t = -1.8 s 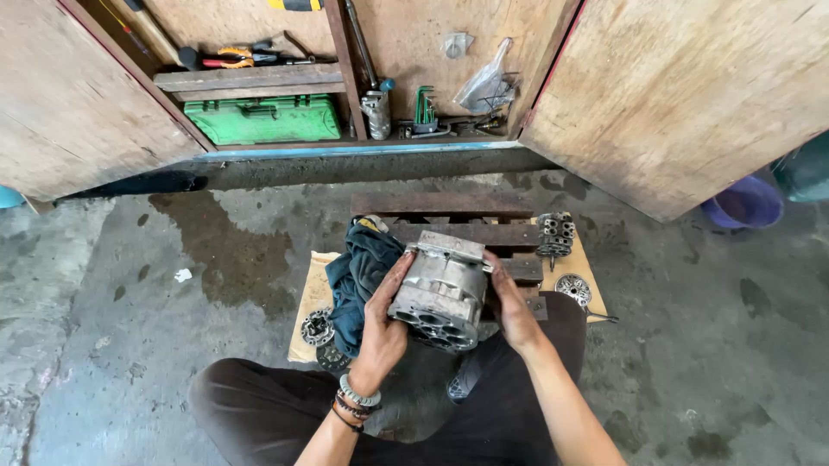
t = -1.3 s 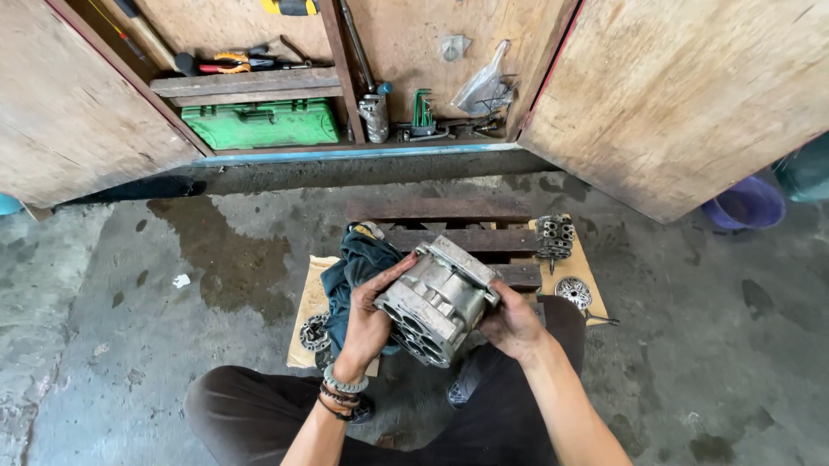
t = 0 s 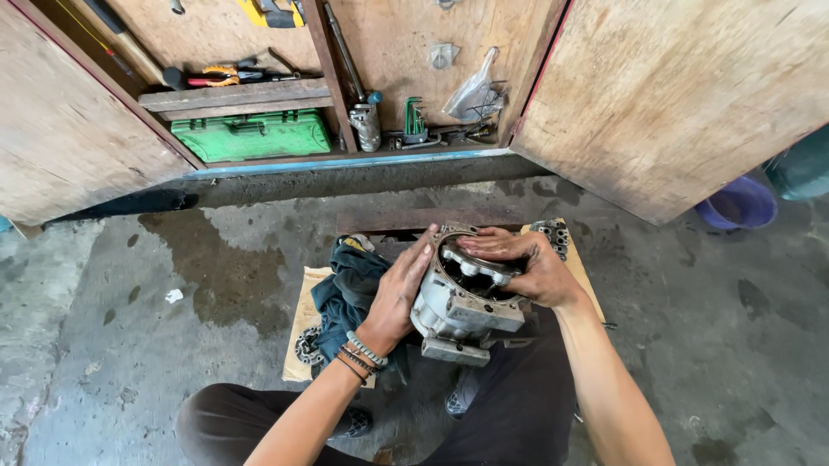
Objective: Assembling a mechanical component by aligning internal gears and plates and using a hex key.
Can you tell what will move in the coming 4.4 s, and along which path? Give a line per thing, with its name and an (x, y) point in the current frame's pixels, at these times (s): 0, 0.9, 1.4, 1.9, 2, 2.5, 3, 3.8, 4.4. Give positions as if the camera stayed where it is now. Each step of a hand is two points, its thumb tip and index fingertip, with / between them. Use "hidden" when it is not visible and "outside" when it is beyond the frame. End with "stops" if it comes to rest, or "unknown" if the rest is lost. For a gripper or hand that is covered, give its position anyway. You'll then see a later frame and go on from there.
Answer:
round wobble plate with pistons: (482, 259) (472, 280) (459, 283) (448, 285) (448, 286) (448, 288) (450, 288) (497, 245) (545, 255)
left hand: (442, 286)/(437, 240) (408, 291)/(426, 258) (399, 315)/(420, 255) (405, 347)/(420, 244) (425, 371)/(420, 243) (449, 366)/(420, 254) (453, 368)/(422, 258) (457, 368)/(423, 255) (274, 249)/(270, 218)
right hand: (480, 288)/(470, 251) (475, 303)/(474, 289) (466, 312)/(461, 299) (464, 311)/(451, 305) (461, 304)/(444, 295) (458, 303)/(434, 292) (456, 308)/(443, 300) (507, 268)/(494, 255) (565, 257)/(568, 259)

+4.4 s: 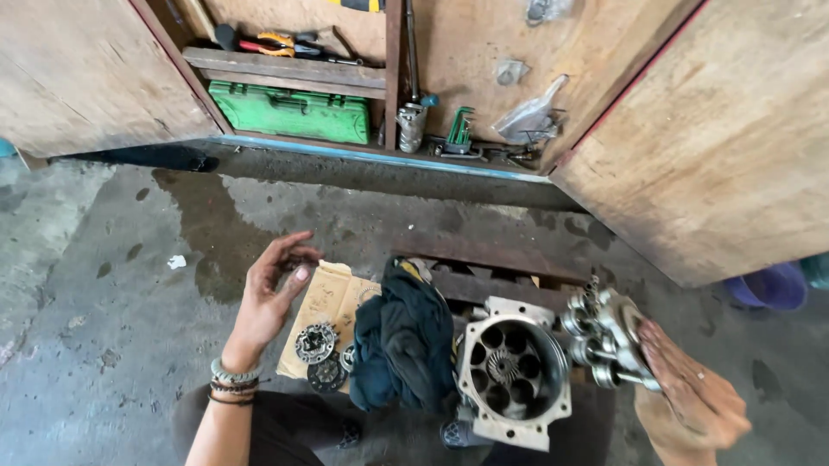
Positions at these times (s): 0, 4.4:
round wobble plate with pistons: (614, 337) (563, 280)
left hand: (313, 273)/(313, 235) (340, 205)/(346, 215)
right hand: (637, 344)/(643, 350) (587, 337)/(583, 310)

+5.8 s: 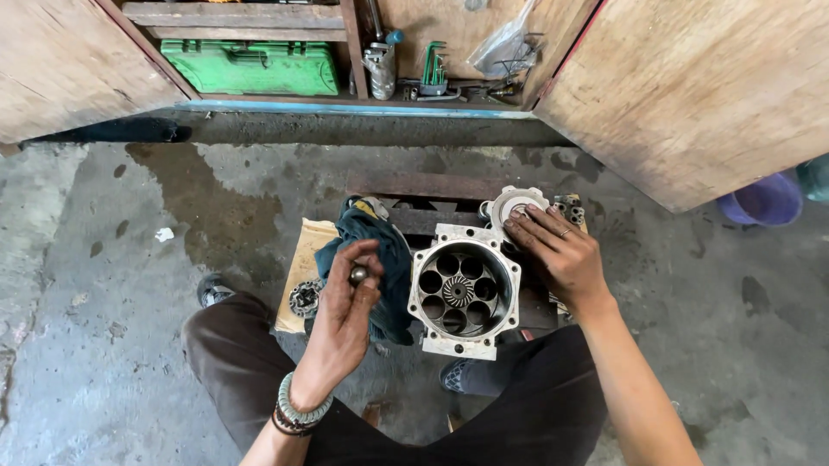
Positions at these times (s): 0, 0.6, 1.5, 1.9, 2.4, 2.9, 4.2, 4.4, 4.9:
small steel ball: (359, 274) (314, 310) hidden hidden hidden (388, 278) (472, 291) stops
dark teal rag with yellow band: (378, 265) (378, 265) (352, 306) (358, 284) (367, 269) (359, 249) (354, 256) stops
left hand: (371, 287)/(381, 248) (349, 297)/(343, 276) (285, 382)/(317, 374) (311, 310)/(336, 294) (332, 267)/(347, 223) (404, 287)/(411, 265) (464, 295)/(467, 273) (462, 291)/(462, 279) (444, 285)/(454, 278)
right hand: (519, 241)/(508, 222) (569, 311)/(574, 309) (329, 399)/(334, 374) (329, 356)/(350, 296) (340, 330)/(370, 277) (352, 333)/(367, 278) (530, 330)/(533, 290) (538, 326)/(541, 285) (548, 262)/(555, 194)

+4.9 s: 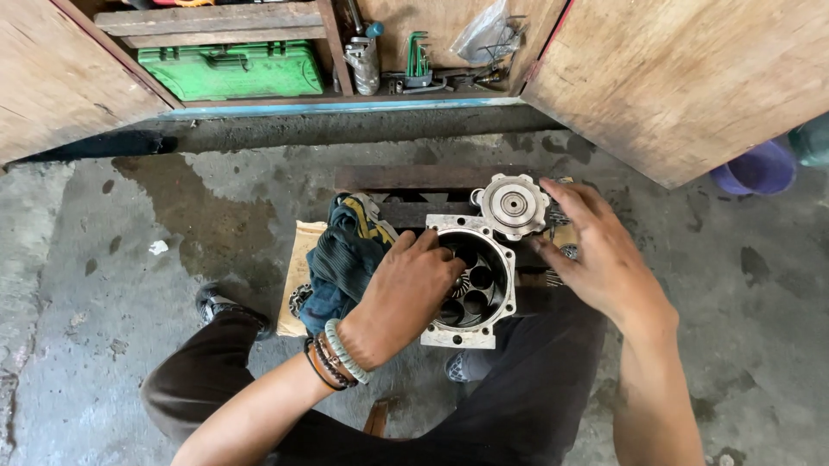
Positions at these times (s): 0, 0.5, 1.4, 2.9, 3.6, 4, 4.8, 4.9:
round wobble plate with pistons: (513, 205) (504, 208) (502, 273) (469, 284) (467, 283) (456, 286) stops
left hand: (437, 277)/(447, 270) (406, 280)/(413, 262) (449, 270)/(454, 213) (423, 282)/(435, 250) (419, 274)/(430, 256) (371, 289)/(403, 266) (365, 291)/(393, 268) (367, 292)/(394, 269)
right hand: (540, 249)/(543, 181) (543, 239)/(496, 188) (556, 315)/(481, 225) (509, 332)/(448, 249) (492, 335)/(452, 244) (467, 341)/(449, 244) (461, 336)/(445, 245) (457, 334)/(445, 241)

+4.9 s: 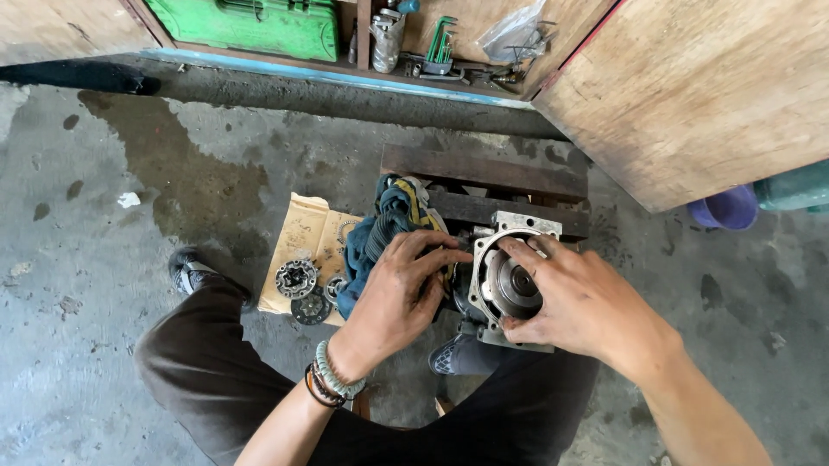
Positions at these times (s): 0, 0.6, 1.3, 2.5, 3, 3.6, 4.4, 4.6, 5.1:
left hand: (434, 281)/(467, 260) (436, 288)/(469, 267) (443, 286)/(471, 270) (480, 326)/(491, 299) (515, 336)/(503, 283) (538, 326)/(488, 246) (514, 313)/(516, 234) (507, 314)/(514, 229) (503, 335)/(503, 244)
right hand: (514, 331)/(506, 237) (499, 308)/(535, 246) (505, 297)/(521, 245) (592, 343)/(576, 305) (600, 338)/(595, 289) (580, 327)/(578, 266) (545, 340)/(557, 273) (544, 339)/(555, 271) (541, 354)/(551, 289)

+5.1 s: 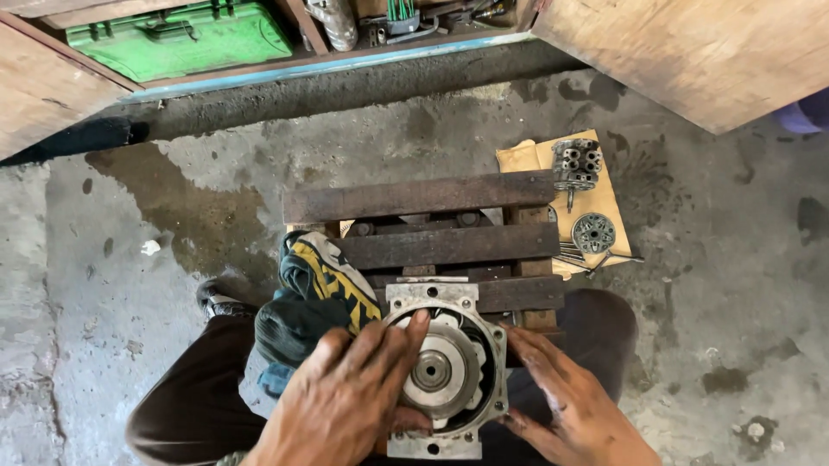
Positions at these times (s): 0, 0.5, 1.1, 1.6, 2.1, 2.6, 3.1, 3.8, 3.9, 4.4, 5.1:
silver metal compressor housing: (437, 369) (437, 369) (437, 369) (437, 369) (420, 366) (401, 382) (430, 355) (420, 362) (423, 359) stops
round wobble plate with pistons: (434, 370) (441, 372) (435, 361) (429, 359) (426, 357) (420, 361) (432, 352) (431, 357) (434, 354) (436, 355) (443, 353)
left hand: (433, 421)/(421, 308) (407, 401)/(409, 333) (387, 462)/(365, 374) (385, 462)/(348, 370) (390, 412)/(377, 301) (372, 446)/(349, 309) (400, 397)/(383, 301) (395, 385)/(371, 306) (395, 386)/(372, 306) (401, 393)/(380, 304) (393, 369)/(382, 304)
right hand: (504, 418)/(509, 340) (522, 426)/(504, 334) (491, 390)/(417, 333) (475, 395)/(409, 312) (449, 408)/(430, 312) (436, 409)/(426, 317) (457, 385)/(437, 315) (462, 385)/(441, 305) (459, 393)/(447, 299) (461, 395)/(448, 303) (461, 407)/(447, 302)

